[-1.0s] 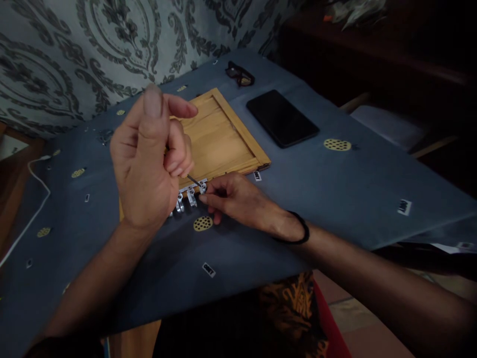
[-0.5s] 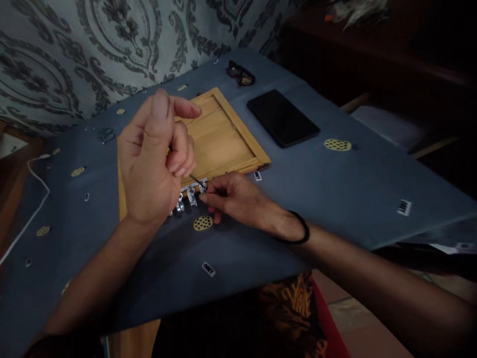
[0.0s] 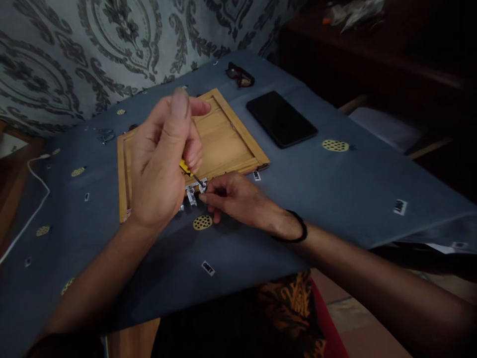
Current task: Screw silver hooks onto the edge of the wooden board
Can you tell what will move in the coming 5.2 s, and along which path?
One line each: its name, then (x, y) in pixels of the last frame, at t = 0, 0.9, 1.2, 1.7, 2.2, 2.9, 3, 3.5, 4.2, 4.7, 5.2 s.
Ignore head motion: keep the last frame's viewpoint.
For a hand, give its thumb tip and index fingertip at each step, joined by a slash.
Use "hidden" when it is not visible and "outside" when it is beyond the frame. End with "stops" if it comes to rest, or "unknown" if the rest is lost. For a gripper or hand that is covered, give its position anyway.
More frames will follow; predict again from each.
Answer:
yellow-handled screwdriver: (187, 171) (188, 169) (184, 170) (186, 171) (196, 177) (178, 163) (172, 163) (180, 171) (189, 172) (193, 176) (195, 178)

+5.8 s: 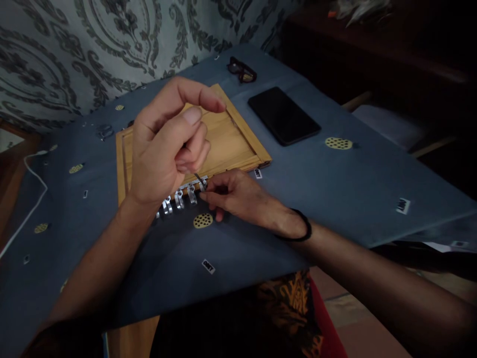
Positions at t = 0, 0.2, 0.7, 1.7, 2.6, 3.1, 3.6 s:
yellow-handled screwdriver: (194, 173) (180, 166) (164, 168) (139, 170) (141, 187) (181, 164) (198, 154)
left hand: (213, 94)/(221, 115) (164, 63)/(189, 87) (159, 61)/(176, 86) unknown
right hand: (199, 197)/(209, 205) (199, 195)/(209, 206) (197, 197)/(210, 205) (204, 177)/(209, 185) (197, 164)/(206, 170) (168, 211)/(199, 201) (207, 162)/(206, 161)

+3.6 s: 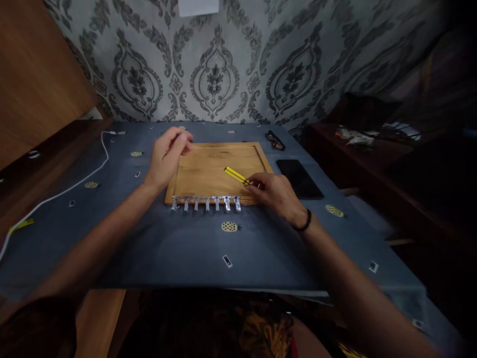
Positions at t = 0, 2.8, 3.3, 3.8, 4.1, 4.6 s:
silver hook: hidden (168, 146) (168, 146) (166, 149) (162, 147) (193, 188)
left hand: (186, 133)/(192, 140) (163, 141)/(159, 135) (167, 150)/(164, 143) (166, 148)/(163, 143) (160, 147)/(157, 147) (189, 185)/(189, 183)
right hand: (247, 187)/(244, 186) (277, 157)/(282, 165) (277, 157)/(281, 166) (279, 157)/(280, 168) (279, 165)/(277, 169) (218, 205)/(213, 196)

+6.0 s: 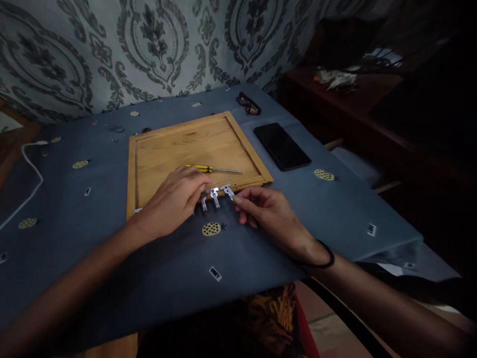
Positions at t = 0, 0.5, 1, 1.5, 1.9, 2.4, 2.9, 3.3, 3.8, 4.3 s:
left hand: (203, 184)/(212, 189) (223, 213)/(215, 195) (229, 215)/(219, 196) (230, 209)/(219, 195) (230, 203)/(219, 194) (230, 204)/(222, 193) stops
right hand: (226, 195)/(236, 207) (223, 195)/(232, 208) (221, 198)/(230, 208) (227, 198)/(234, 209) (228, 196)/(235, 210) (237, 191)/(229, 190) (241, 199)/(231, 193) (240, 201)/(230, 195) (241, 200)/(230, 198) (241, 202)/(228, 194)

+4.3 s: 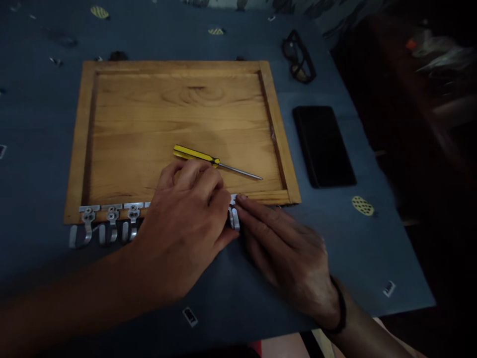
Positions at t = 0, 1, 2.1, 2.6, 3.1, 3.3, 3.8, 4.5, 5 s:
left hand: (233, 220)/(223, 206) (228, 224)/(220, 203) (191, 197)/(186, 151) outside (70, 74)/(57, 58) (56, 73)/(42, 57) (76, 78)/(65, 59) (60, 73)/(68, 71) (67, 73)/(72, 74)
right hand: (246, 225)/(231, 210) (248, 225)/(229, 212) (245, 225)/(225, 211) stops

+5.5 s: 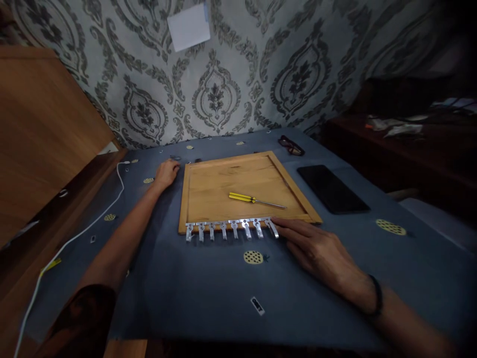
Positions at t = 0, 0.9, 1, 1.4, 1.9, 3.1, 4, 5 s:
small screw: hidden hidden (174, 167) (263, 208) (272, 218) (273, 218) (272, 219) (268, 222)
left hand: (182, 169)/(179, 164) (177, 169)/(174, 172) (180, 166)/(176, 170) (262, 209)/(262, 212) (265, 216)/(269, 221) (268, 217)/(268, 221) (268, 216)/(272, 216) (277, 238)/(259, 223)

